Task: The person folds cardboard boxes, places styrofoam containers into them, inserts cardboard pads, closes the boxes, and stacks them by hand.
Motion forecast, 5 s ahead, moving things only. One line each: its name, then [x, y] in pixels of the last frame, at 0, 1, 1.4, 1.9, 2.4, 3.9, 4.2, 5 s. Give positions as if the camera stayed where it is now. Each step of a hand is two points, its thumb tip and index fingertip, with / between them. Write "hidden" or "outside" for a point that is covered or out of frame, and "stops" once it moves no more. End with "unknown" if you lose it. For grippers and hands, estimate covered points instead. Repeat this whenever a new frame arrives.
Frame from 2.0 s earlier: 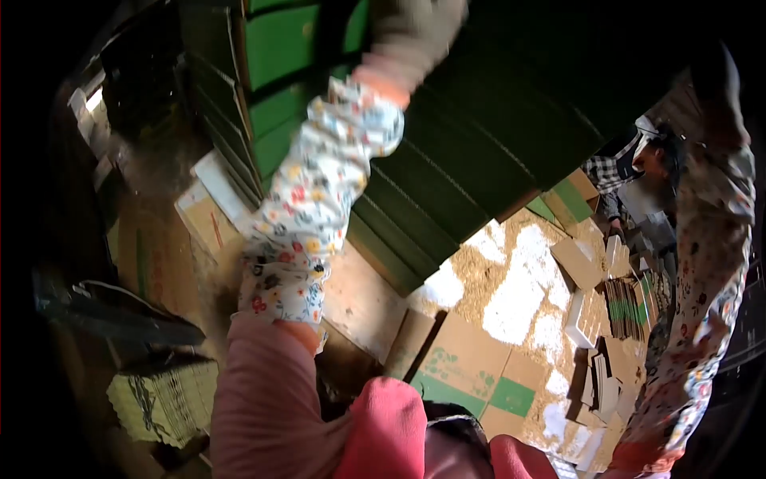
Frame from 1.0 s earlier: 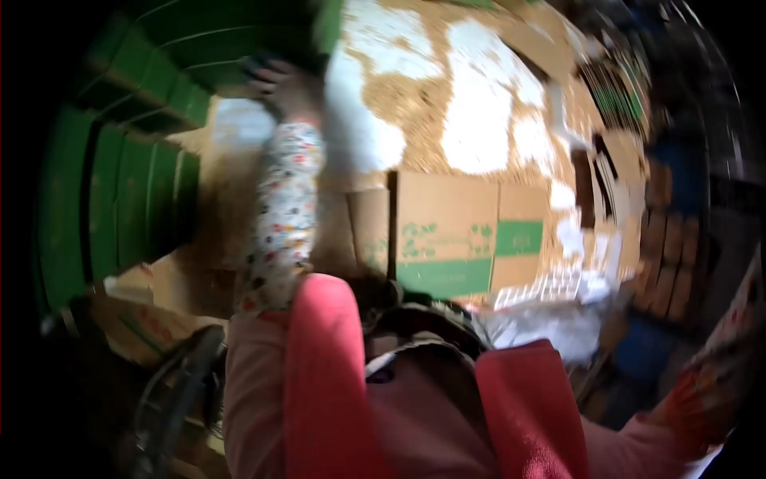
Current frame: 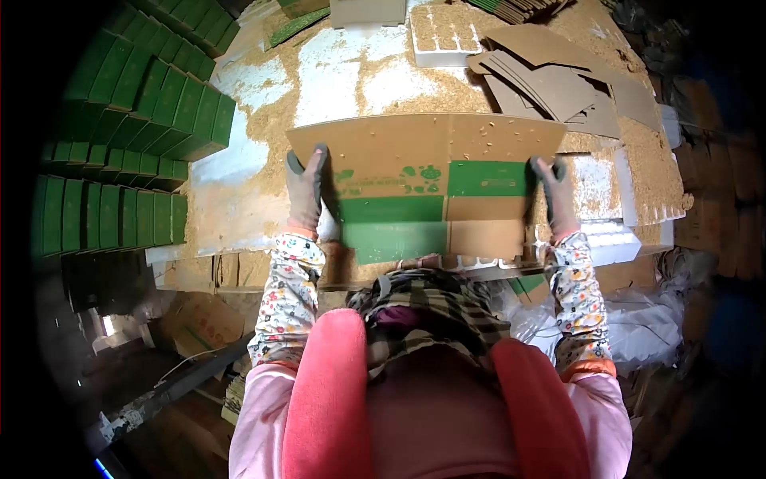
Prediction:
green and brown cardboard box: [425, 186] [409, 149] [405, 156] [405, 147] [416, 136] [434, 161] [424, 157] [421, 170]
white foam tray filled with husks: hidden hidden hidden hidden hidden [660, 179] [660, 179] [639, 188]
left hand: [323, 151]/[316, 145] [302, 157]/[296, 147] [303, 163]/[298, 153] [306, 156]/[298, 144] [302, 124]/[311, 121] [379, 196]/[371, 159] [333, 154]/[318, 129] [357, 134]/[361, 114]

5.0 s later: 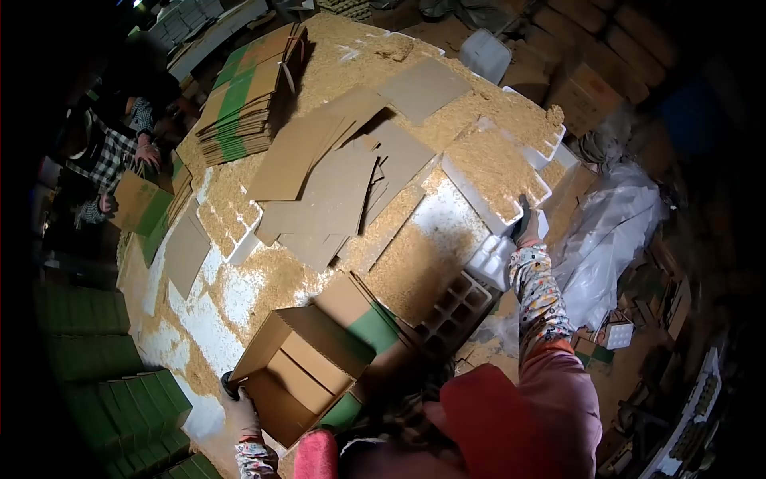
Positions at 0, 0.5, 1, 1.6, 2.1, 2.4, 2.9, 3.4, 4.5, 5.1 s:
green and brown cardboard box: [299, 374] [296, 371] [296, 377] [294, 368] [274, 409] [274, 409] [281, 380] [228, 445] [224, 451] [224, 451]
green and brown cardboard box: [365, 335] [365, 335] [365, 335] [365, 335] [365, 335] [365, 335] [365, 335] [365, 335] [280, 344] [309, 359]
white foam tray filled with husks: [493, 176] [317, 361] [259, 432] [259, 422] [259, 422] [259, 422] hidden hidden hidden hidden
brown cardboard pad: hidden hidden [244, 213] [268, 172] [281, 425] [273, 390] [284, 381] [231, 434] [219, 461] [219, 461]
left hand: [241, 388]/[230, 374] [221, 373]/[228, 360] [235, 381]/[229, 377] [239, 379]/[230, 374] [258, 432]/[228, 415] [294, 402]/[274, 378] [271, 395]/[259, 392] [287, 457]/[287, 453] [193, 415]/[198, 410] [283, 428]/[225, 416]
right hand: [527, 202]/[520, 197] [404, 309]/[384, 296] [279, 354]/[266, 317] [304, 184]/[302, 178] [336, 396]/[320, 392] [310, 403]/[290, 377] [301, 350]/[301, 337] [230, 427]/[235, 414] [297, 326]/[304, 302] [281, 375]/[277, 338]

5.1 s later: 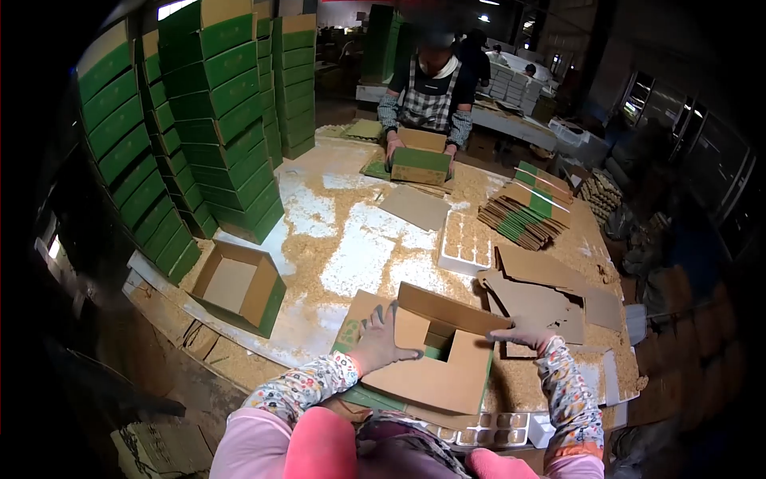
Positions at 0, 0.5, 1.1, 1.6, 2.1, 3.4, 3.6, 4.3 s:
green and brown cardboard box: [429, 353] [430, 360] [410, 352] [418, 354] [424, 352] [429, 371] [424, 344] [430, 342]
white foam tray filled with husks: hidden hidden hidden hidden [558, 327] [452, 323] [419, 339] [422, 345]
brown cardboard pad: hidden hidden hidden hidden hidden [452, 274] [452, 274] [428, 271]
left hand: [421, 355]/[397, 299] [392, 346]/[394, 337] [382, 316]/[385, 293] [385, 315]/[391, 294] [383, 315]/[390, 294] [399, 274]/[410, 282] [390, 295]/[384, 286] [389, 298]/[382, 286]
right hand: [486, 334]/[489, 321] [491, 362]/[484, 355] [509, 347]/[509, 347] [533, 323]/[527, 322] [579, 315]/[586, 324] [499, 332]/[497, 323] [450, 354]/[456, 343] [457, 276]/[453, 280]

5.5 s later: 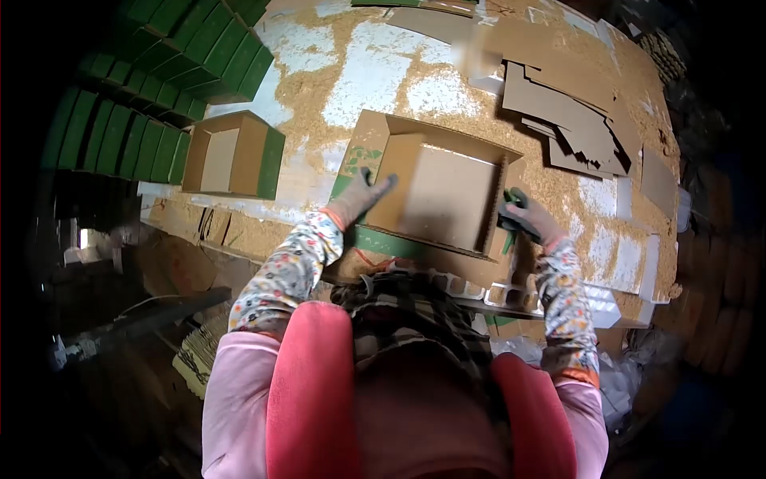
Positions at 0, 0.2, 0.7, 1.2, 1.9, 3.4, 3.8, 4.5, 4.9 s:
green and brown cardboard box: [233, 156] [233, 156] [230, 158] [265, 171] stops
green and brown cardboard box: [437, 194] [430, 185] [284, 140] [209, 147] stops
green and brown cardboard box: [365, 168] [365, 168] [365, 168] [365, 168] [483, 189] [477, 209] [457, 190] [418, 193] [440, 200]
brown cardboard pad: [219, 160] [219, 160] [240, 157] hidden hidden hidden hidden hidden hidden
brown cardboard pad: [449, 198] [449, 198] [277, 124] [188, 152] stops
left hand: [387, 174]/[374, 162] [395, 187]/[383, 178] [166, 189]/[181, 179] [246, 209]/[249, 205] [362, 154]/[353, 144] [413, 211]/[412, 195] [399, 134]/[385, 106] [384, 148]/[376, 120] [397, 151]/[394, 125]
right hand: [503, 205]/[508, 189] [481, 194]/[492, 178] [327, 148]/[326, 147] [300, 173]/[316, 155] [584, 203]/[581, 194] [529, 232]/[546, 214] [506, 176]/[514, 173] [652, 301]/[647, 299] [653, 295]/[647, 290]

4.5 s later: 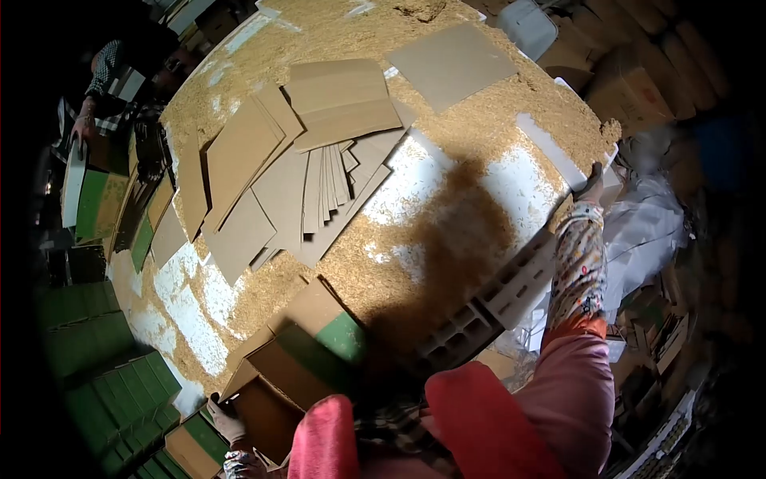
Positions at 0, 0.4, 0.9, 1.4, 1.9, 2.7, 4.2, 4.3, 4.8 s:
green and brown cardboard box: [278, 393] [287, 392] [278, 399] [277, 409] [284, 395] [266, 423] [192, 457] [186, 454] [186, 454]
white foam tray filled with husks: [565, 138] [569, 161] [305, 397] [270, 404] [287, 386] hidden hidden hidden hidden
brown cardboard pad: hidden hidden hidden hidden [302, 266] [253, 470] outside [183, 478] [183, 478]
left hand: [231, 402]/[209, 394] [233, 402]/[214, 395] [209, 384]/[216, 377] [219, 396]/[221, 388] [221, 395]/[219, 389] [304, 438]/[277, 408] [217, 477]/[218, 468] [229, 470]/[229, 464] [258, 410]/[242, 409]
right hand: [597, 168]/[590, 167] [587, 186]/[575, 184] [376, 425]/[366, 389] [293, 431]/[282, 402] [326, 246]/[328, 238] [299, 443]/[276, 421] [190, 455]/[192, 441] [207, 445]/[210, 433] [333, 351]/[347, 327]

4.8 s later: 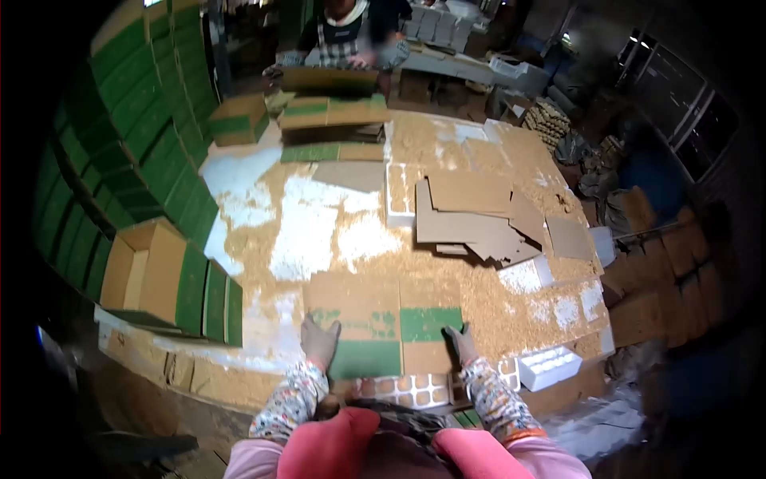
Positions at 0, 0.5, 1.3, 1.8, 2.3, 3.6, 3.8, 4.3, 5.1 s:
green and brown cardboard box: [385, 326] [425, 304] [401, 332] [399, 324] [401, 311] [390, 309] [386, 319] [391, 313] [389, 338]
white foam tray filled with husks: hidden hidden hidden hidden hidden [494, 307] [476, 292] [398, 308] [394, 335]
brown cardboard pad: hidden hidden hidden hidden hidden hidden hidden [483, 238] [400, 285]
left hand: [336, 325]/[305, 315] [329, 261]/[323, 252] [392, 324]/[342, 289] [367, 359]/[353, 322] [342, 284]/[343, 269] [332, 268]/[332, 264] [340, 255]/[351, 259] [339, 278]/[332, 264] [336, 261]/[325, 252]
right hand: [447, 327]/[458, 322] [507, 278]/[514, 276] [459, 306]/[453, 289] [464, 298]/[445, 299] [486, 307]/[476, 305] [521, 349]/[523, 335] [509, 317]/[504, 302] [431, 319]/[445, 300] [438, 320]/[428, 312]

